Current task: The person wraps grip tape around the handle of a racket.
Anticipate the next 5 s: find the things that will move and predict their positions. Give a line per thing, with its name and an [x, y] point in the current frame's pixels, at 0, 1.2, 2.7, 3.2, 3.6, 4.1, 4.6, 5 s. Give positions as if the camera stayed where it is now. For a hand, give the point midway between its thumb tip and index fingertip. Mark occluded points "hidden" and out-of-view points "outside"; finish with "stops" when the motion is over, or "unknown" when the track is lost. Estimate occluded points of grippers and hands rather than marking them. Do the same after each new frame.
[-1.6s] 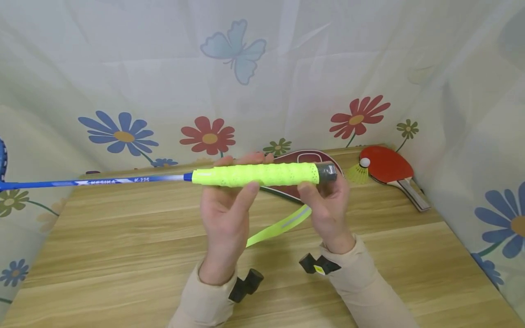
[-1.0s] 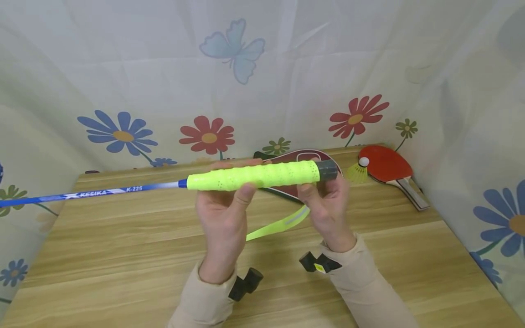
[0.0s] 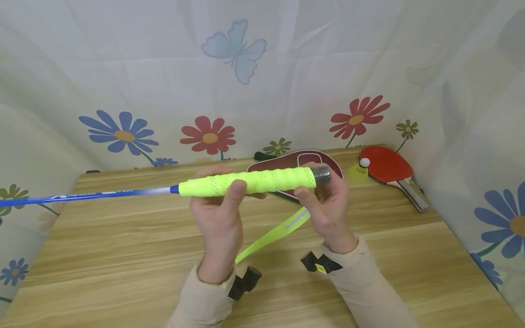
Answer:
blue badminton racket: [107, 194] [107, 188] [113, 204] [110, 206] [108, 200] [108, 188] [111, 191] [106, 192]
right hand: [290, 179] [291, 175] [296, 171] [294, 162] [289, 172] [292, 185] [294, 181] [290, 179]

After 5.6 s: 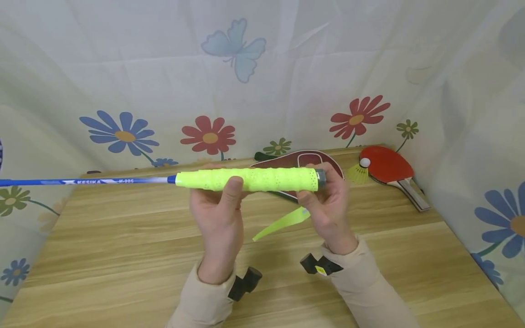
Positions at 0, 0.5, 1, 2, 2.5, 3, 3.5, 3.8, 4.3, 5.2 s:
blue badminton racket: [107, 181] [111, 182] [101, 190] [97, 193] [93, 202] [104, 187] [97, 191] [97, 192] [95, 195] [109, 195]
left hand: [228, 172] [233, 170] [235, 178] [231, 178] [230, 179] [238, 172] [233, 171] [230, 176] [228, 180] [241, 172]
right hand: [293, 182] [296, 183] [298, 189] [295, 188] [289, 181] [298, 181] [294, 176] [296, 182] [296, 178] [299, 170]

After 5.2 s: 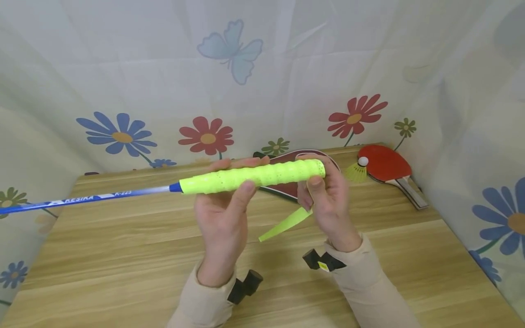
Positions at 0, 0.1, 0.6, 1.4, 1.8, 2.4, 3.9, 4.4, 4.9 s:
blue badminton racket: [105, 197] [104, 192] [96, 193] [103, 201] [103, 199] [109, 200] [109, 186] [117, 184] [109, 187]
left hand: [238, 172] [236, 171] [230, 173] [229, 174] [227, 173] [230, 167] [226, 168] [235, 167] [229, 165]
right hand: [296, 170] [296, 171] [294, 180] [291, 179] [290, 178] [296, 175] [293, 179] [298, 172] [296, 174]

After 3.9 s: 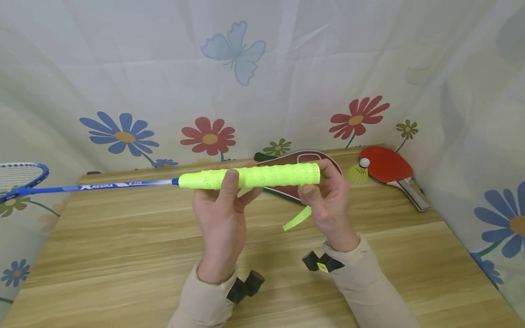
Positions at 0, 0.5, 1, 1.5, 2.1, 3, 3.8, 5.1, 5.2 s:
blue badminton racket: [113, 186] [121, 183] [113, 187] [110, 203] [112, 185] [128, 185] [123, 196] [116, 203] [117, 201]
neon yellow grip tape: [253, 177] [259, 171] [255, 172] [257, 175] [256, 173] [263, 175] [263, 180] stops
right hand: [295, 180] [301, 172] [298, 175] [298, 169] [298, 177] [304, 178] [304, 173] [298, 169] [298, 173]

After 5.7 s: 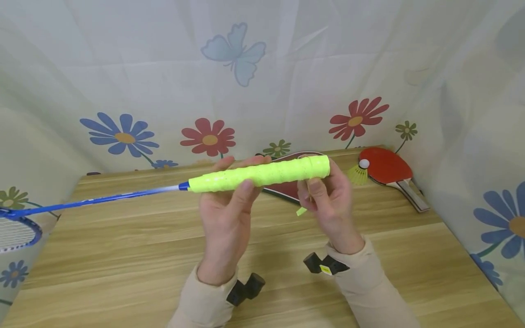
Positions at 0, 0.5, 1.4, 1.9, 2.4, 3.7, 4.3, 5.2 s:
blue badminton racket: [116, 197] [112, 194] [114, 189] [115, 184] [115, 185] [109, 185] [110, 183] [120, 186]
neon yellow grip tape: [262, 174] [258, 175] [259, 173] [258, 175] [258, 180] [253, 180] [254, 182] [259, 182]
right hand: [297, 172] [294, 171] [294, 170] [294, 176] stops

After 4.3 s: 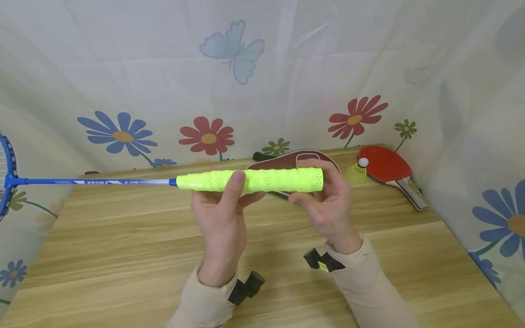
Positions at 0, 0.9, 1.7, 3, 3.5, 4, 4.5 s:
blue badminton racket: [107, 182] [116, 185] [117, 179] [112, 181] [110, 181] [126, 185] [168, 208]
neon yellow grip tape: [253, 180] [257, 181] [261, 176] [256, 173] [253, 173] [263, 179] [278, 201]
left hand: [231, 170] [237, 170] [238, 172] [232, 169] [230, 168] [245, 179] [274, 202]
right hand: [289, 179] [292, 178] [296, 174] [286, 178] [286, 174] [297, 167] [277, 202]

